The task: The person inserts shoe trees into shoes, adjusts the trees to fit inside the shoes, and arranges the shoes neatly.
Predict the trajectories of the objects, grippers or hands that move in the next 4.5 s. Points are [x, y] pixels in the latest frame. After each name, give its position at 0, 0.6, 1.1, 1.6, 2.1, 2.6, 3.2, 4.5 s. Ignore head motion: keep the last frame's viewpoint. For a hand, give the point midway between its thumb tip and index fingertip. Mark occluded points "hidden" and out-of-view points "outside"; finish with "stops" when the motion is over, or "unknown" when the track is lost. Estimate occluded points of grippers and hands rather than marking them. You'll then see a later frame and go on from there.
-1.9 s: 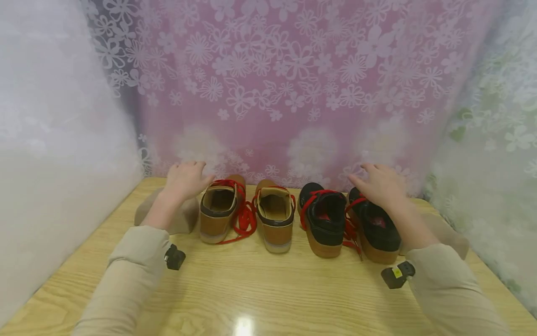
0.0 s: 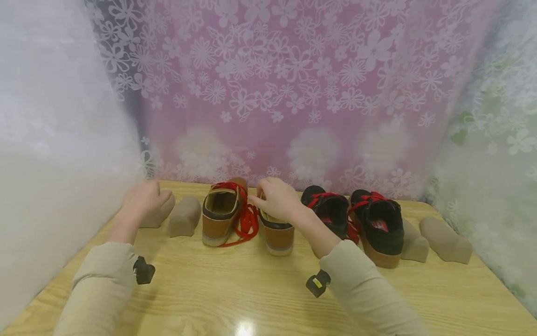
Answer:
beige foam shoe tree: [159, 213] [159, 213] [159, 213] [163, 205] stops
left hand: [168, 195] [167, 199] [166, 204] [169, 208] [168, 212] stops
right hand: [260, 198] [241, 207] [234, 214] [235, 219] stops

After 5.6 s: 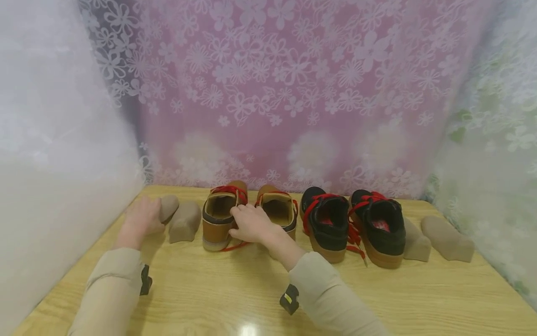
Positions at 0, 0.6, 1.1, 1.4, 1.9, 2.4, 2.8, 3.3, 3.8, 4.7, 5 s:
beige foam shoe tree: [164, 210] [165, 207] [168, 205] [172, 204] [176, 201] [178, 200] [181, 195] [187, 193] [191, 195] stops
left hand: [166, 217] [167, 207] [168, 205] [171, 204] [175, 203] [176, 202] [178, 200] [186, 198] stops

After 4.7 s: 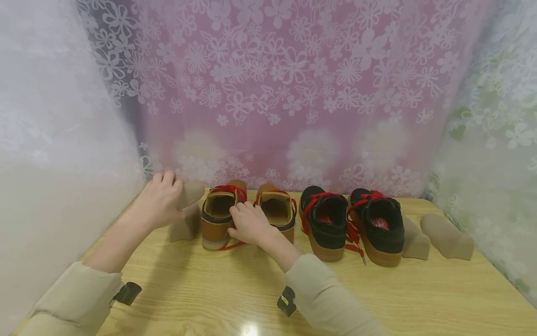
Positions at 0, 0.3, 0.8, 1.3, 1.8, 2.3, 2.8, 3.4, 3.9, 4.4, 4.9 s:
beige foam shoe tree: [190, 195] [190, 195] [192, 196] [196, 195] [201, 202] [207, 206] [213, 206] [218, 208] [222, 205] stops
left hand: [187, 197] [187, 198] [188, 199] [195, 198] [198, 203] [204, 205] [211, 206] [218, 208] [222, 207] [225, 206] [227, 204]

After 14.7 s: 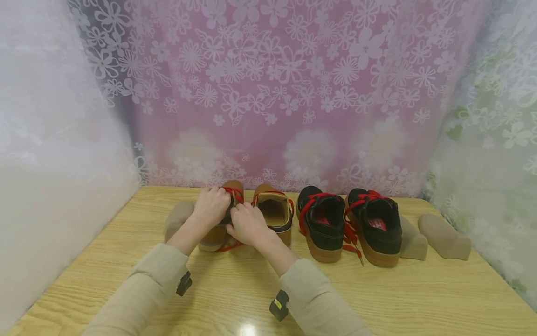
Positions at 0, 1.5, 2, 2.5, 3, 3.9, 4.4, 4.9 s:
left hand: [230, 201] [222, 198] [207, 203] [194, 206] [192, 210] [193, 225] stops
right hand: [239, 222] [242, 221] [251, 220] [260, 223] [276, 225] [290, 229] stops

